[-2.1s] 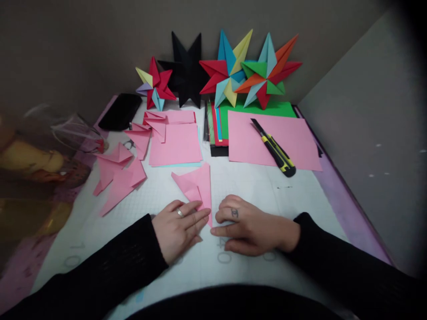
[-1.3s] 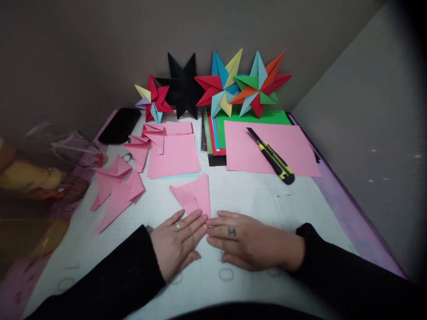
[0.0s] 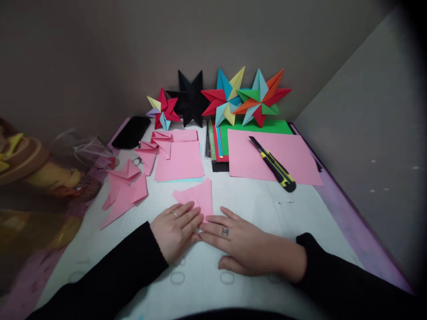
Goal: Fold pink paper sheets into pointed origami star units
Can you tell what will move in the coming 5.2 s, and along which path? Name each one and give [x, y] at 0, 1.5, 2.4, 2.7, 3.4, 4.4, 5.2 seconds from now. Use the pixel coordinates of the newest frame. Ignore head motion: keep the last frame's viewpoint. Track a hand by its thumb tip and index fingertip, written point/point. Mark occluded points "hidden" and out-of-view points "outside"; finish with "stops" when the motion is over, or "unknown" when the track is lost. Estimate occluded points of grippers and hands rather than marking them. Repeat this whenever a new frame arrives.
pink folded origami paper: [199, 199] [199, 203] [204, 204] [204, 205] [202, 204] [202, 172] [198, 185]
left hand: [198, 232]/[203, 216] [185, 213]/[174, 190] [202, 224]/[202, 196] [202, 224]/[203, 196] [202, 226]/[192, 192] [191, 190]/[164, 165] [210, 194]/[210, 193]
right hand: [220, 268]/[199, 235] [219, 267]/[204, 250] [217, 241]/[206, 222] [214, 202]/[205, 188] [224, 272]/[206, 255] [221, 193]/[217, 175] [213, 206]/[217, 211]

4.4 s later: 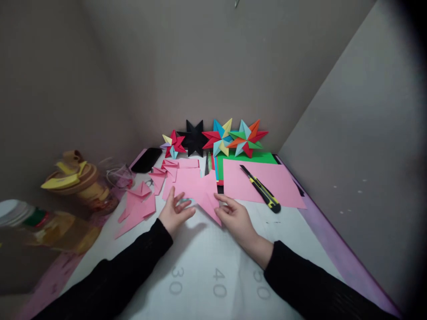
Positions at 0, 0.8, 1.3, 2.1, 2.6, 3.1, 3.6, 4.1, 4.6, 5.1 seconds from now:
pink folded origami paper: [202, 192] [199, 203] [188, 193] [206, 200] [209, 207] [209, 203] [206, 230] [201, 237] [193, 206] [199, 204]
left hand: [193, 207]/[173, 186] [208, 209]/[208, 210] [194, 195]/[192, 194] [207, 214]/[205, 215] [208, 219]/[209, 218] [205, 213]/[206, 210] [203, 227]/[206, 218] [208, 231]/[209, 230] [206, 212]/[204, 215] [211, 217]/[209, 215]
right hand: [217, 209]/[214, 195] [210, 220]/[214, 225] [211, 224]/[217, 234] [218, 217]/[216, 204] [216, 221]/[215, 206] [217, 222]/[216, 216] [224, 226]/[227, 211] [223, 238]/[218, 229] [220, 222]/[220, 218] [218, 218]/[219, 220]

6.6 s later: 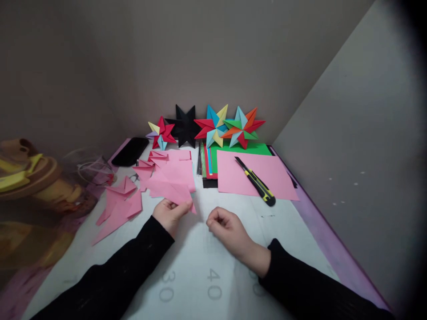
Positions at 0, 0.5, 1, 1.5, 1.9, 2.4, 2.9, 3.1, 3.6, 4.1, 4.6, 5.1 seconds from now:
pink folded origami paper: [173, 185] [204, 188] [211, 194] [222, 186] [215, 205] [206, 211] [206, 207] [206, 205] [217, 219] [229, 212] [224, 199] [228, 203]
left hand: [193, 202]/[188, 204] [211, 223]/[202, 216] [212, 233]/[204, 221] [212, 236]/[204, 224] [196, 221]/[203, 210] [197, 219]/[201, 215] [197, 213]/[200, 210] [198, 215]/[202, 213] [196, 219]/[204, 213] [202, 227]/[211, 224] [199, 219]/[204, 218] [197, 219]/[204, 215]
right hand: [207, 222]/[210, 226] [205, 216]/[211, 219] [220, 200]/[228, 208] [213, 208]/[213, 209] [208, 216]/[205, 216] [210, 218]/[204, 215] [212, 218]/[204, 214] [213, 216]/[206, 213] [215, 219]/[209, 209] [216, 208]/[213, 207] [210, 213]/[210, 220] [208, 215]/[209, 224]

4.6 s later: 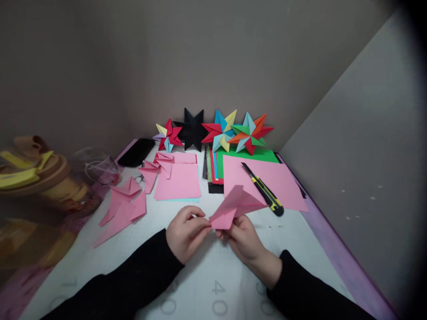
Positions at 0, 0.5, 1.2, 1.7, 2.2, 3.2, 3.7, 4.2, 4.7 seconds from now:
pink folded origami paper: [234, 206] [237, 210] [234, 202] [219, 200] [214, 207] [200, 191] [205, 197] [199, 200] [205, 203]
left hand: [207, 226]/[211, 226] [204, 225]/[212, 222] [208, 229]/[218, 221] [211, 224]/[209, 231] [206, 216]/[201, 223] [198, 207]/[192, 221] [204, 212]/[196, 225] [172, 186]/[168, 194] [213, 221]/[213, 227]
right hand: [219, 220]/[218, 227] [215, 222]/[216, 232] [213, 225]/[214, 232] [212, 224]/[213, 229] [208, 231]/[212, 237] [208, 231]/[214, 236] [208, 231]/[212, 235] [210, 236]/[213, 238] [212, 222]/[212, 227]

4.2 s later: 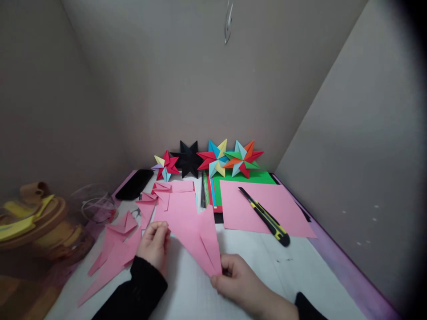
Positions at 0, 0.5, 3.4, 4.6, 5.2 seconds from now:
pink folded origami paper: [198, 235] [204, 239] [221, 245] [193, 254] [200, 259]
left hand: [170, 221]/[165, 230] [213, 261]/[214, 268] [209, 317]/[192, 303] [162, 232]/[169, 228] [192, 250]/[188, 247]
right hand: [212, 281]/[216, 282] [212, 262]/[213, 268] [211, 267]/[211, 271] [219, 252]/[228, 262] [215, 266]/[205, 249]

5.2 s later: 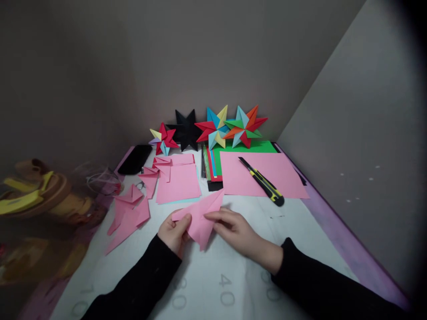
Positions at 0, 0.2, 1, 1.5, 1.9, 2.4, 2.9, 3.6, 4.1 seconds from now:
pink folded origami paper: [201, 219] [203, 221] [212, 224] [213, 214] [216, 212] [217, 215] [216, 208] [207, 220] [201, 224]
left hand: [193, 213]/[190, 210] [196, 216]/[193, 214] [195, 233]/[205, 228] [193, 230]/[198, 227] [190, 230]/[194, 227] [193, 230]/[196, 229] [196, 227]/[195, 228] [208, 231]/[204, 220] [202, 227]/[201, 226]
right hand: [215, 223]/[205, 211] [218, 222]/[205, 218] [219, 227]/[215, 221] [222, 218]/[221, 218] [225, 217]/[224, 217] [223, 220]/[225, 218] [221, 220]/[225, 220] [213, 228]/[221, 218] [216, 222]/[218, 223]

